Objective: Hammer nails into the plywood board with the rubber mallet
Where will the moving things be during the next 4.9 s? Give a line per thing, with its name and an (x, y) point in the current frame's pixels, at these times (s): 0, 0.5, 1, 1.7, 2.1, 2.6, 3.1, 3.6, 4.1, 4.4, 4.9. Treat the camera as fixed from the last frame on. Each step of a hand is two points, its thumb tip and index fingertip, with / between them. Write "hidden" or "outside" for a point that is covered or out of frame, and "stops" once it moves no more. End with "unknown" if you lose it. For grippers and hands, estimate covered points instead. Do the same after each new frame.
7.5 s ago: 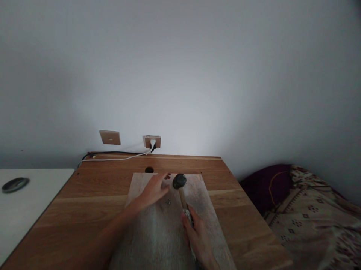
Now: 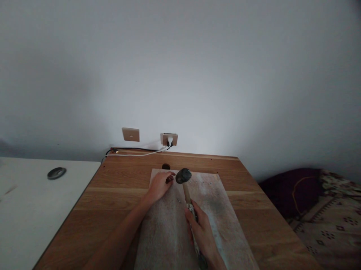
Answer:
rubber mallet with black head and white-wrapped handle: (189, 204) (185, 204) (199, 210) (194, 212) (191, 209) (176, 206) (220, 229) (231, 234) (233, 236) stops
left hand: (171, 182)/(175, 177) (168, 183)/(174, 173) (178, 206)/(180, 208) (166, 181)/(168, 181) (166, 181)/(168, 181) (161, 181)/(167, 171) (172, 179)/(173, 178) (200, 200)/(200, 205) (202, 199)/(202, 205) (194, 191)/(195, 193) (198, 201)/(200, 203)
right hand: (185, 207)/(183, 208) (181, 207)/(179, 205) (195, 213)/(193, 213) (190, 214)/(188, 214) (187, 212)/(185, 208) (173, 207)/(171, 202) (215, 229)/(212, 222) (228, 234)/(221, 226) (233, 237)/(223, 233) (232, 236)/(223, 229) (232, 236)/(223, 229)

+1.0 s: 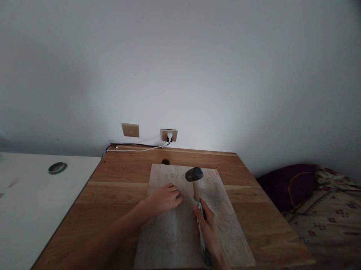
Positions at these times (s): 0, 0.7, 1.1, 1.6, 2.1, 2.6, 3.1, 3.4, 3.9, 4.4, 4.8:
rubber mallet with black head and white-wrapped handle: (198, 202) (192, 205) (190, 202) (176, 199) (218, 221) (228, 225) (230, 226) (230, 227) (230, 227) (231, 227) (226, 224)
left hand: (178, 199)/(179, 201) (165, 176)/(168, 175) (166, 176)/(167, 175) (161, 176)/(167, 167) (171, 174)/(172, 173) (199, 194)/(199, 198) (200, 193)/(201, 198) (193, 185)/(194, 187) (197, 194)/(199, 197) (197, 194)/(196, 196) (193, 192)/(196, 194)
right hand: (194, 205)/(192, 206) (189, 207)/(187, 206) (186, 205)/(184, 201) (172, 200)/(170, 196) (212, 220)/(210, 214) (225, 225)/(219, 218) (230, 227)/(220, 224) (229, 226)/(221, 220) (229, 226)/(221, 221) (229, 226)/(221, 221) (224, 221)/(215, 216)

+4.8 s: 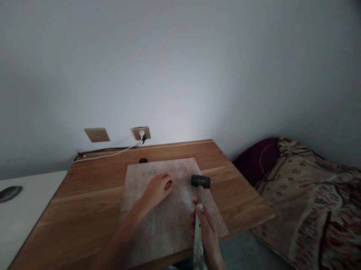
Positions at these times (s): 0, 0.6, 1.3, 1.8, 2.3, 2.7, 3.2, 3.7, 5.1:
rubber mallet with black head and white-wrapped handle: (200, 206) (166, 196) stops
plywood board: (167, 203) (167, 203) (168, 203) (184, 194) (205, 178) (202, 179) (161, 195) (149, 198) (149, 198)
left hand: (170, 184)/(173, 186) (204, 220)/(205, 221) (120, 245)/(124, 228) (150, 232)/(152, 215) (194, 217)/(194, 201) (184, 212)/(187, 199) (115, 230)/(126, 219) (132, 172)/(134, 169) (132, 168)/(134, 167)
right hand: (195, 204)/(192, 202) (228, 205)/(226, 200) (208, 218)/(208, 206) (225, 205)/(222, 195) (249, 198)/(243, 186) (243, 196)/(242, 188) (211, 217)/(210, 205) (177, 159)/(177, 156) (165, 162)/(164, 161)

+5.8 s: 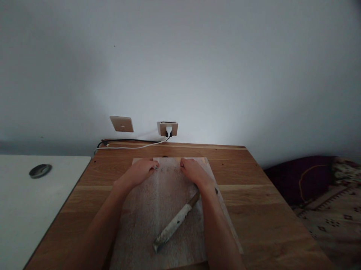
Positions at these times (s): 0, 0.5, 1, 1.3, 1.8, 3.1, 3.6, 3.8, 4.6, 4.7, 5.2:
bunch of small metal nails: hidden hidden (148, 153) (155, 164) (143, 162) (145, 163) (145, 163) (145, 164) hidden hidden hidden
left hand: (153, 170)/(157, 173) (160, 167)/(159, 169) (149, 146)/(148, 152) (157, 154)/(159, 157) (150, 153)/(151, 147) (147, 154)/(147, 148) (146, 154)/(147, 149) (148, 154)/(148, 150) (177, 166)/(172, 174) unknown
right hand: (184, 166)/(181, 168) (176, 168)/(175, 168) (171, 162)/(171, 162) (165, 166)/(161, 164) (169, 163)/(167, 159) (165, 168)/(162, 170) (164, 167)/(160, 169) (161, 162)/(155, 161) (191, 151)/(185, 148) (195, 155)/(189, 152) (222, 207)/(219, 199)

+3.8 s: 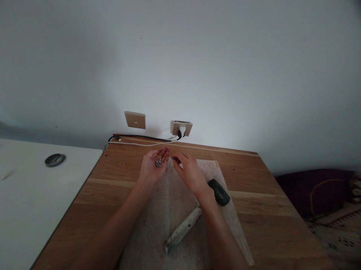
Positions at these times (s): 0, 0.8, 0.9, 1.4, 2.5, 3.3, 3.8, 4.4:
rubber mallet with black head and white-wrapped handle: (199, 211) (199, 211) (199, 211) (199, 211) (199, 211) (199, 211) (199, 211) (238, 241)
plywood board: (183, 209) (183, 209) (183, 209) (183, 209) (136, 196) (143, 197) (193, 225) (195, 223)
bunch of small metal nails: (158, 162) hidden hidden hidden (199, 211) stops
left hand: (160, 152)/(161, 148) (190, 167)/(185, 175) unknown
right hand: (174, 162)/(168, 160) (216, 155)/(210, 151) (221, 160)/(215, 155) (239, 215)/(236, 206) (182, 239)/(186, 215) (191, 233)/(191, 218) (223, 239)/(221, 218) (240, 241)/(232, 222)

